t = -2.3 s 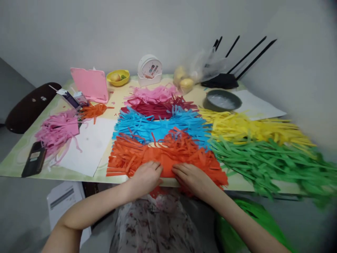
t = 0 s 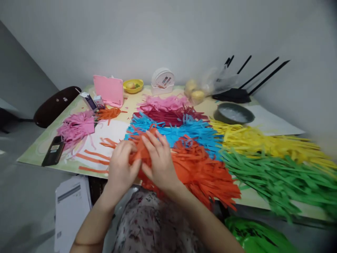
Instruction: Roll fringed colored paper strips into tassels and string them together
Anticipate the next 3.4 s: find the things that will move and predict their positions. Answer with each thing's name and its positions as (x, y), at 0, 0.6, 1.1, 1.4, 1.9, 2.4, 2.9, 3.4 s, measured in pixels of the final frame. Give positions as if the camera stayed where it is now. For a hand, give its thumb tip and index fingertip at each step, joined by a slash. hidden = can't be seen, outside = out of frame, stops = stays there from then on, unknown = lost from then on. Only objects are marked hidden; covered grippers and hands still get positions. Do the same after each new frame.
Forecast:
orange fringed paper strip: (140, 150) (159, 145) stops
left hand: (136, 154)/(138, 156) (137, 146)/(147, 139) (135, 148)/(147, 151) (148, 149)/(156, 137) (154, 148)/(146, 152) (151, 143)/(147, 143) (143, 144)/(145, 148) (147, 144)/(147, 141)
right hand: (147, 159)/(142, 141) (183, 144)/(169, 136) (182, 140)/(177, 149) (186, 140)/(177, 153) (170, 148)/(167, 145) (172, 144)/(176, 145) (178, 144)/(176, 150) (172, 143)/(171, 141)

